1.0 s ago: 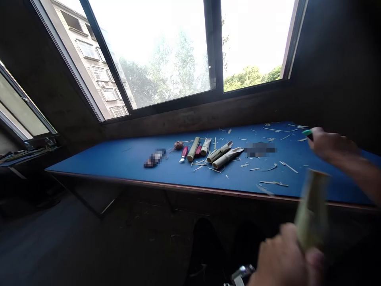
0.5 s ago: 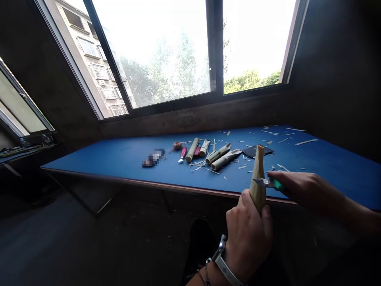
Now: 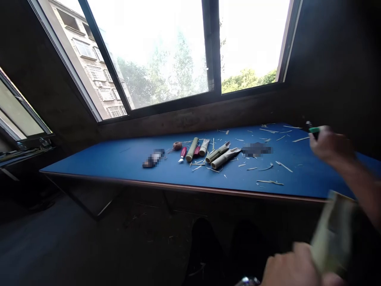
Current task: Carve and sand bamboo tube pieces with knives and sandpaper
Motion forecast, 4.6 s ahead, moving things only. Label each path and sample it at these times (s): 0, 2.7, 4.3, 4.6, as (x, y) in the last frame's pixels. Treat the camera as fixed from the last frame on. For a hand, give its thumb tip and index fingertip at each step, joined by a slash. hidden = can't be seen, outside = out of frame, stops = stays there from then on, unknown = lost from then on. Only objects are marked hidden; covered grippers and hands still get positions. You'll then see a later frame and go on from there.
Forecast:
tapered carved bamboo tube: (332, 238) (247, 197) (243, 190) (249, 190)
green and black handled knife: hidden (283, 156) (279, 162) (276, 180)
left hand: (302, 240)/(292, 235) (235, 194)/(262, 203) (253, 193)/(245, 196) (258, 192)/(254, 198)

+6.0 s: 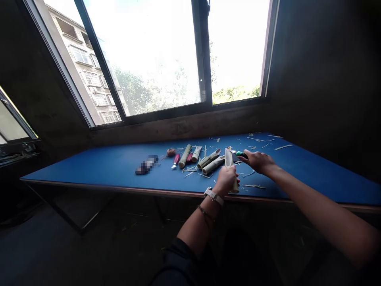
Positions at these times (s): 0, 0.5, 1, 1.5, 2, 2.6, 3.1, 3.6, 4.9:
tapered carved bamboo tube: (230, 165) (218, 161) (213, 168) (212, 177) (207, 178) (213, 184) (205, 181) (222, 171) (223, 161)
green and black handled knife: (243, 155) (230, 148) (223, 155) (221, 161) (217, 162) (220, 161) (228, 149) (238, 157) (236, 153)
left hand: (235, 166)/(234, 169) (221, 158)/(224, 161) (214, 163)/(219, 166) (211, 173)/(215, 178) (208, 173)/(211, 177) (221, 182)/(221, 188) (208, 183)/(208, 187) (227, 173)/(226, 177) (228, 163)/(227, 165)
right hand: (238, 156)/(245, 158) (224, 150)/(230, 149) (218, 157)/(222, 155) (216, 164)/(219, 161) (212, 164)/(216, 162) (216, 161)/(222, 161) (222, 151)/(223, 150) (232, 160)/(236, 156) (230, 152)/(235, 155)

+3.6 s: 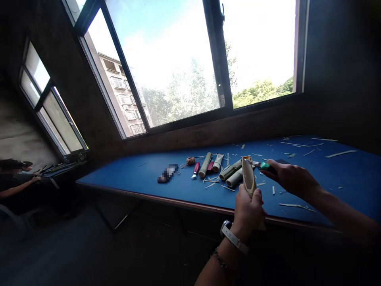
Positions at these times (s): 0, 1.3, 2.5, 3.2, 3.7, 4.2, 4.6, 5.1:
tapered carved bamboo tube: (249, 185) (250, 173) (247, 172) (245, 169) (283, 180) (260, 169) (256, 174) (248, 169)
green and black handled knife: (270, 168) (267, 163) (277, 158) (260, 161) (305, 143) (288, 159) (275, 158) (261, 157)
left hand: (257, 188)/(256, 192) (257, 174)/(256, 177) (252, 178)/(249, 181) (254, 173)/(247, 174) (287, 192)/(281, 195) (270, 177)/(262, 176) (267, 177)/(262, 181) (253, 170)/(250, 173)
right hand: (262, 171)/(267, 167) (259, 162)/(266, 165) (269, 161)/(273, 159) (260, 163)/(260, 159) (295, 144)/(301, 145) (285, 161)/(287, 156) (275, 160)/(277, 158) (261, 157)/(261, 155)

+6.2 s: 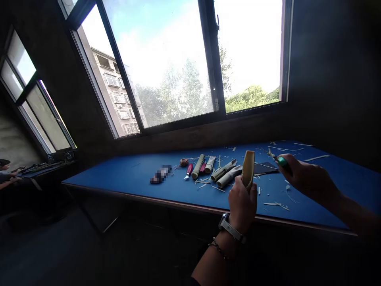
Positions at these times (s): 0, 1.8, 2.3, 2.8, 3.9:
tapered carved bamboo tube: (247, 176) (250, 192) (249, 195) (238, 185) (249, 182)
green and black handled knife: (285, 164) (276, 183) (282, 182) (285, 181) (267, 173)
left hand: (255, 183)/(247, 178) (250, 208)/(247, 211) (245, 214)/(240, 213) (238, 197)/(232, 193) (255, 193)/(247, 190)
right hand: (277, 166)/(280, 161) (267, 175)/(260, 173) (273, 186)/(268, 184) (286, 183)/(289, 181) (269, 175)/(269, 173)

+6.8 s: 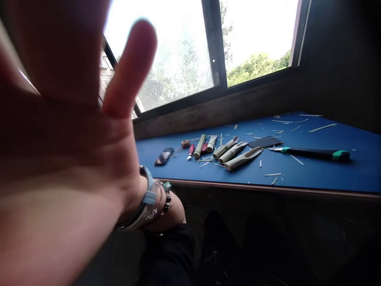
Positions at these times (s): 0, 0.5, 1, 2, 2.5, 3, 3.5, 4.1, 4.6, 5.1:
tapered carved bamboo tube: (243, 158) (243, 158) (246, 155) (235, 144) (239, 144) (243, 145) (237, 145) (236, 144) (233, 144) (219, 142)
green and black handled knife: (313, 153) (313, 153) (313, 153) (279, 146) (267, 155) (271, 140) (260, 126) (263, 131) (275, 131) (257, 152)

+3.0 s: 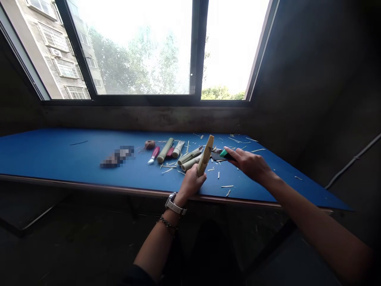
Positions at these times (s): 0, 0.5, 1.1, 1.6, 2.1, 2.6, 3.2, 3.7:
tapered carved bamboo tube: (205, 156) (200, 155) (200, 155) (196, 154) (185, 150) (184, 150) (192, 149) (196, 150)
green and black handled knife: (229, 156) (222, 142) (224, 147) (232, 148) (217, 166) (210, 169) (217, 172) (219, 171)
left hand: (205, 174)/(203, 172) (203, 170)/(201, 170) (204, 169)/(201, 169) (202, 168)/(199, 167) (200, 164)/(194, 165) (195, 164)/(190, 165) (198, 166)/(194, 166) (198, 168)/(195, 166)
right hand: (228, 161)/(223, 149) (221, 145)/(220, 138) (221, 147)/(223, 149) (227, 151)/(231, 151) (211, 170)/(214, 165) (207, 172)/(211, 167) (214, 172)/(213, 169) (219, 170)/(215, 169)

